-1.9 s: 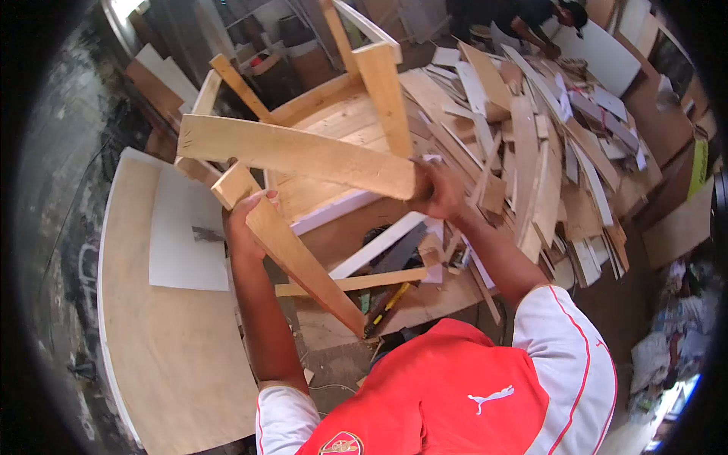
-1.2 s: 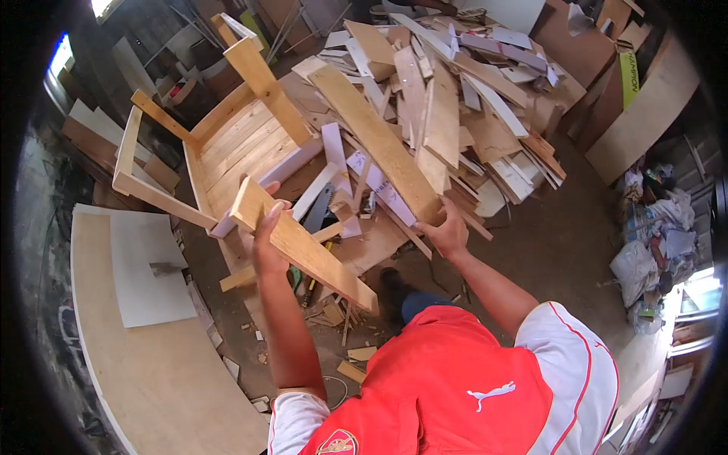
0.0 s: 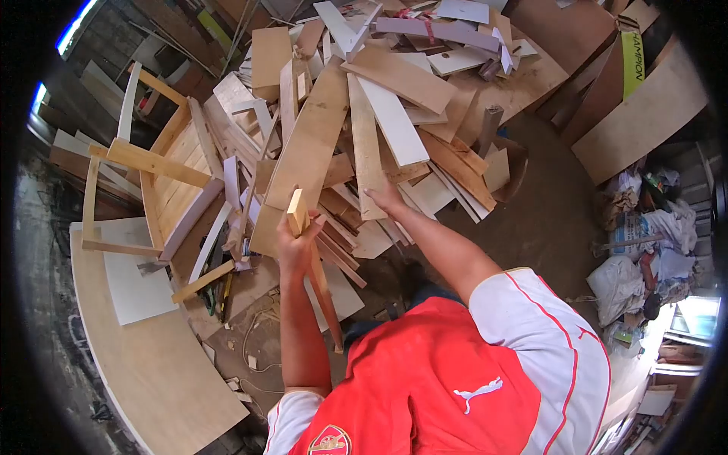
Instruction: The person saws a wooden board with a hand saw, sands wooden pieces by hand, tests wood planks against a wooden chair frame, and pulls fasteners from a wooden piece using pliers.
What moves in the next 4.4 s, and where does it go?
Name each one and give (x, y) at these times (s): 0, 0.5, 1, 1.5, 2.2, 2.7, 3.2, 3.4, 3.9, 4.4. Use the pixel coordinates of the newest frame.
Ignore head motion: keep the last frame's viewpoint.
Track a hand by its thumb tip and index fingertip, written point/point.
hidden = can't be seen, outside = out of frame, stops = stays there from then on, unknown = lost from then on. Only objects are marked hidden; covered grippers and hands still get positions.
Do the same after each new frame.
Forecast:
pale short wooden plank: (316, 276) (324, 276) (356, 238) (380, 224) (371, 263) (372, 265) (347, 276) (310, 269) (291, 309) (256, 283)
long white board: (392, 119) (392, 119) (408, 100) (411, 107) stops
orange-brown wooden plank: (455, 168) (455, 168) (455, 168) (448, 163) (453, 204) (481, 232) (413, 206) (349, 192) (267, 273) (245, 261)
left hand: (321, 219)/(308, 202) (322, 226)/(312, 214) (361, 191)/(346, 178) (380, 178)/(370, 172) (395, 231)/(388, 213) (400, 235)/(390, 215) (341, 216)/(342, 212) (257, 219)/(277, 199) (160, 279)/(187, 219) (112, 264)/(128, 214)
right hand: (363, 192)/(376, 173) (407, 160)/(403, 141) (435, 147)/(430, 122) (460, 193)/(470, 173) (467, 243)/(478, 221) (499, 291)/(506, 264) (449, 279)/(455, 234) (432, 276)/(431, 229) (398, 302)/(386, 262) (371, 296)/(356, 248)

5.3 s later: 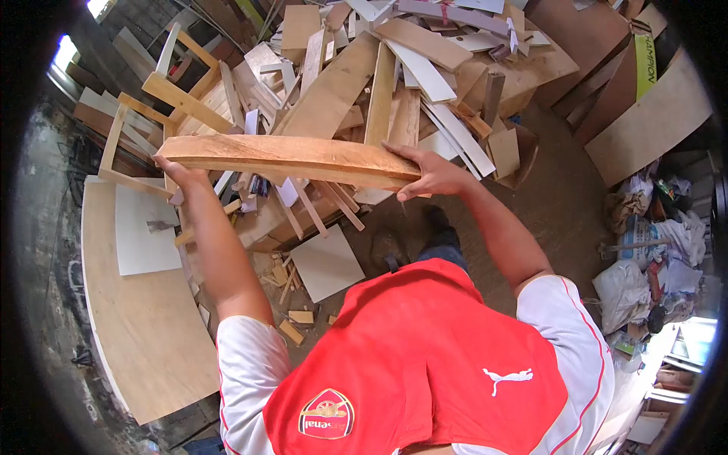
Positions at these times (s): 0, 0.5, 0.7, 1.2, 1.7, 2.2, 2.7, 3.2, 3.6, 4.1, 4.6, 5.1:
pale short wooden plank: (290, 172) (315, 150) (322, 136) (371, 111) (377, 122) (374, 149) (375, 157) (379, 154) (377, 135) (299, 166) (264, 206) (301, 161)
long white board: (421, 71) (421, 71) (421, 71) (421, 71) (423, 63) (443, 50) (449, 53) (453, 61) stops
orange-brown wooden plank: (290, 151) (328, 123) (354, 94) (380, 76) (380, 75) (380, 75) (380, 75) (380, 88) (430, 72) stops
stack of wide plywood boards: (330, 97) (330, 97) (330, 97) (330, 97) (330, 97) (330, 97) (330, 97) (330, 97) (330, 97) (326, 92) (321, 101) (347, 101)
left hand: (152, 158)/(173, 136) (217, 92)/(232, 91) (273, 67)/(276, 76) (377, 58)/(375, 70) (380, 71)/(377, 82) (379, 89)/(376, 102) (379, 95)/(375, 105) (378, 98)/(379, 106) (385, 96)/(383, 100) (275, 123)/(271, 130) (252, 173)/(256, 170) (302, 165)/(314, 145)
right hand: (400, 200)/(386, 147) (427, 175)/(422, 159) (430, 157)/(427, 143) (415, 136)/(421, 124) (445, 93)/(437, 96) (473, 76)/(467, 81) (473, 78)/(467, 76) (401, 122)/(406, 124) (439, 100)/(441, 104) (332, 107)/(333, 96) (284, 122)/(294, 112) (343, 113)/(363, 81)

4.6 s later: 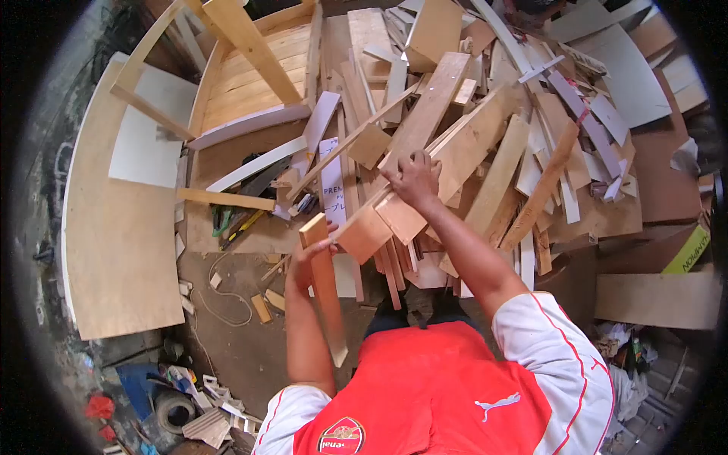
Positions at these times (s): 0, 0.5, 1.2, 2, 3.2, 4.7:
pale short wooden plank: (325, 290) (394, 266) (419, 253) (451, 237) (492, 223) (468, 214)
long yellowish wooden plank: (493, 188) (493, 188) (493, 188) (493, 188) (518, 184) (462, 159)
stack of wide plywood boards: (438, 171) (468, 197) (542, 172) (458, 144) (416, 130) (416, 130)
left hand: (324, 243)/(325, 223) (397, 281)/(414, 247) (440, 259)/(442, 231) (480, 225)/(466, 199) (512, 230)/(498, 208) (485, 216)/(481, 216)
right hand: (384, 174)/(400, 163) (456, 208)/(495, 183) (539, 202)/(555, 191) (466, 166)/(475, 147) (522, 174)/(539, 166) (551, 165)/(553, 150)

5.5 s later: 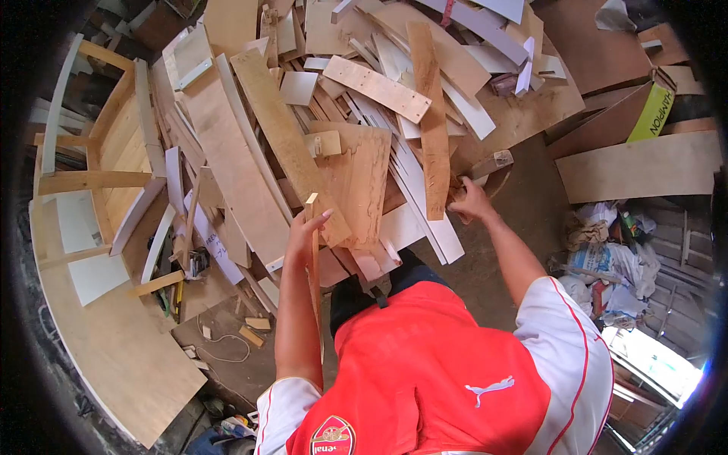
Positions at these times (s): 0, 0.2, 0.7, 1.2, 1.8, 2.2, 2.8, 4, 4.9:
pale short wooden plank: (314, 273) (313, 284) (295, 295) (275, 311) (252, 326) (244, 336) (230, 341) (202, 372) (189, 367)
orange-brown plank with nails: (457, 199) (447, 221) (377, 236) (309, 253) (273, 246) (247, 226) (187, 268) (195, 397) (179, 386)
left hand: (327, 213)/(325, 212) (325, 213)/(324, 212) (303, 235)/(303, 227) (272, 257)/(274, 232) (224, 280)/(217, 255) (210, 291)/(205, 268) (187, 299)/(182, 275) (80, 367)/(79, 315) (75, 363)/(74, 323)
right hand: (453, 204)/(459, 180) (442, 211)/(433, 203) (418, 281)/(384, 267) (376, 286)/(342, 277) (327, 282)/(280, 276) (283, 294)/(269, 285) (261, 329)/(255, 294) (323, 373)/(318, 340) (302, 368)/(296, 330)

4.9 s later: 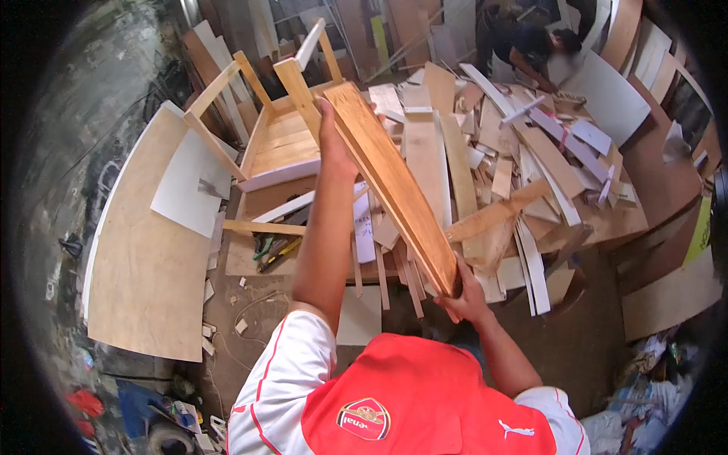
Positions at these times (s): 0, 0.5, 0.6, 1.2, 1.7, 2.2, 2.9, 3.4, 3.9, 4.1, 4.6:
pale short wooden plank: (384, 202) (385, 195) (386, 203) (357, 251) (330, 328) (296, 362) (209, 308) (200, 270) (188, 235) (192, 223) (198, 208)
orange-brown plank with nails: (395, 184) (408, 185) (409, 193) (363, 235) (333, 315) (295, 356) (212, 318) (201, 279) (187, 242) (190, 230) (196, 214)
left hand: (311, 100)/(357, 95) (273, 90)/(302, 83) (270, 105)/(296, 98) (247, 193)/(282, 172) (222, 306)/(249, 265) (221, 355)/(232, 343) (159, 327)/(164, 317) (154, 277)/(160, 272) (154, 236)/(159, 232) (162, 222)/(166, 218) (180, 198)/(183, 198)
right hand: (437, 293)/(456, 253) (500, 214)/(467, 214) (503, 215)/(469, 216) (454, 313)/(453, 264) (439, 353)/(434, 315) (383, 369)/(360, 341) (296, 325)/(278, 301) (271, 295)/(260, 272) (238, 264)/(230, 241) (233, 259)/(227, 236) (221, 247)/(218, 223)

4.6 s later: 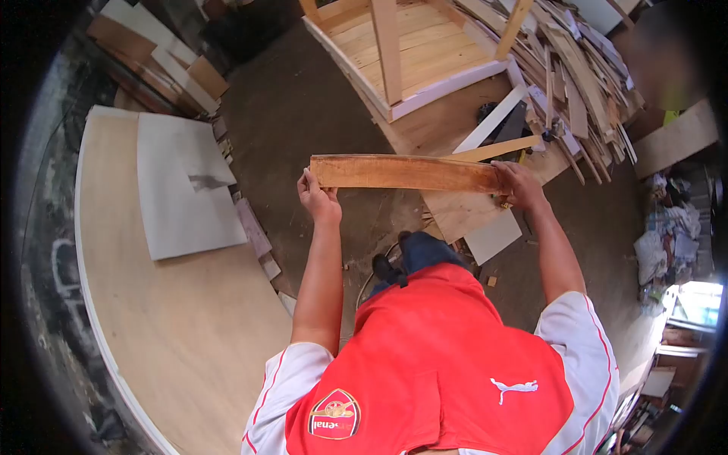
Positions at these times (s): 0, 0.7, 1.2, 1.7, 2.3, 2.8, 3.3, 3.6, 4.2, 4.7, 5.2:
pale short wooden plank: (409, 160) (435, 145) (451, 150) (461, 141) (462, 139) (463, 134) (456, 124) (436, 115) (442, 111) stops
orange-brown plank with nails: (407, 174) (428, 148) (442, 152) (452, 145) (454, 141) (455, 136) (451, 133) (440, 130) (440, 133) (468, 93) (465, 6)
left hand: (304, 172)/(307, 170) (338, 146)/(339, 150) (336, 153)/(341, 154) (348, 151)/(356, 151) (350, 150)/(358, 149) (358, 143)/(366, 143) (368, 137)/(368, 142) (367, 133)/(368, 138) (372, 140)/(372, 145) outside outside
right hand: (505, 197)/(497, 163) (501, 166)/(495, 140) (504, 158)/(516, 154) (512, 145)/(522, 141) (513, 142)/(526, 138) (479, 135)/(490, 117) (465, 124)/(481, 121) (459, 122)/(482, 120) (454, 125)/(484, 123) (486, 74)/(516, 69) outside

